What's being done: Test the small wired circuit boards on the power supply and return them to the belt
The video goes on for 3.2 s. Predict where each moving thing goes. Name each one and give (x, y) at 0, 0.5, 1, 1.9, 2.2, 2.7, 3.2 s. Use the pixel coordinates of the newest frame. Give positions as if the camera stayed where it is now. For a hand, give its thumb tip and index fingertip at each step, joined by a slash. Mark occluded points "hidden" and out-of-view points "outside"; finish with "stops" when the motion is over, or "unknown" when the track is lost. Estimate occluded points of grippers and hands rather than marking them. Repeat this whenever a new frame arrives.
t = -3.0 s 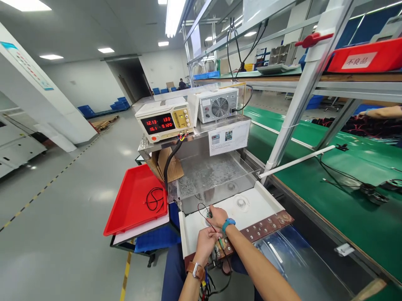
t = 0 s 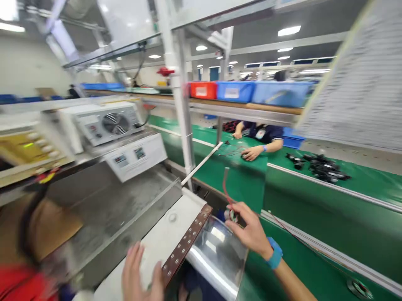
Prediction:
small round circuit board with red and black wires: (233, 216) (128, 271) (121, 274) (131, 265) (131, 264) (131, 264) (130, 266)
left hand: (161, 266)/(145, 248) outside outside (141, 280)/(143, 280) (144, 281)/(144, 280) (145, 282)/(144, 281) (143, 283)/(143, 284)
right hand: (229, 223)/(228, 210) (129, 279)/(133, 266) (129, 279)/(135, 261) (133, 272)/(135, 259) stops

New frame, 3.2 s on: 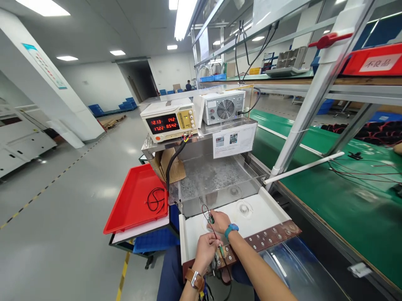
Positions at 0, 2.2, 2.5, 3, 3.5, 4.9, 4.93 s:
small round circuit board with red and black wires: hidden hidden (293, 284) (210, 217) stops
left hand: (223, 240)/(221, 240) (229, 231)/(229, 229) (246, 256)/(248, 232) (192, 267)/(190, 276) (213, 271)/(214, 287) (224, 235)/(221, 244) (224, 234)/(221, 245)
right hand: (209, 224)/(211, 217) outside (268, 288)/(262, 262) (204, 222)/(211, 214) (207, 225)/(212, 215) stops

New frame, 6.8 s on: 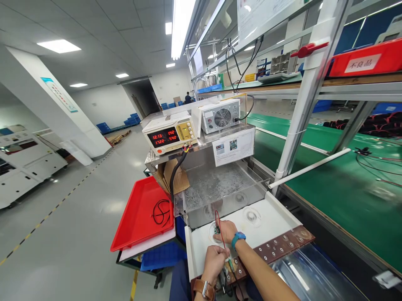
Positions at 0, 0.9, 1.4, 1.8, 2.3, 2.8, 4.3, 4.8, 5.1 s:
small round circuit board with red and black wires: hidden hidden hidden hidden hidden hidden outside (264, 259) (219, 229)
right hand: (216, 235)/(216, 226) (216, 235)/(218, 224) (216, 235)/(218, 225) (216, 235)/(218, 225) (216, 235)/(218, 225) (216, 235)/(217, 225) outside (259, 266)/(253, 248) (215, 236)/(218, 228)

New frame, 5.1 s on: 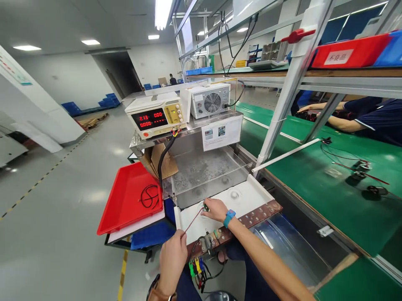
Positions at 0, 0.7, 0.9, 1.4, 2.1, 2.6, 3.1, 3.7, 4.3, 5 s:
left hand: (183, 235)/(186, 238) (208, 242)/(212, 255) (211, 232)/(214, 241) (217, 223)/(213, 223) (216, 222)/(214, 223) (219, 221)/(215, 223) (218, 221)/(215, 224) (217, 221)/(213, 225) (211, 214)/(208, 215) unknown
right hand: (202, 214)/(205, 207) (202, 213)/(204, 205) (203, 213)/(204, 206) (203, 213)/(205, 206) (203, 213)/(205, 206) (203, 212)/(205, 206) (202, 212)/(205, 205) (202, 213)/(203, 207) (303, 176)/(305, 181) outside

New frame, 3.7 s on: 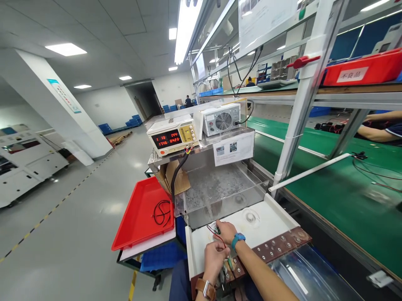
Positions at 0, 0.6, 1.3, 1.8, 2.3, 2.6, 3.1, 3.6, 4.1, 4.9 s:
small round circuit board with red and black wires: hidden outside outside (375, 255) (218, 227) (217, 229) (216, 229) (219, 229) stops
left hand: (232, 246)/(227, 250) (225, 236)/(222, 238) unknown
right hand: (216, 234)/(217, 227) (335, 199)/(338, 204) outside (347, 252)/(350, 241) (212, 232)/(218, 227) (213, 234)/(219, 229) (217, 235)/(219, 227) stops

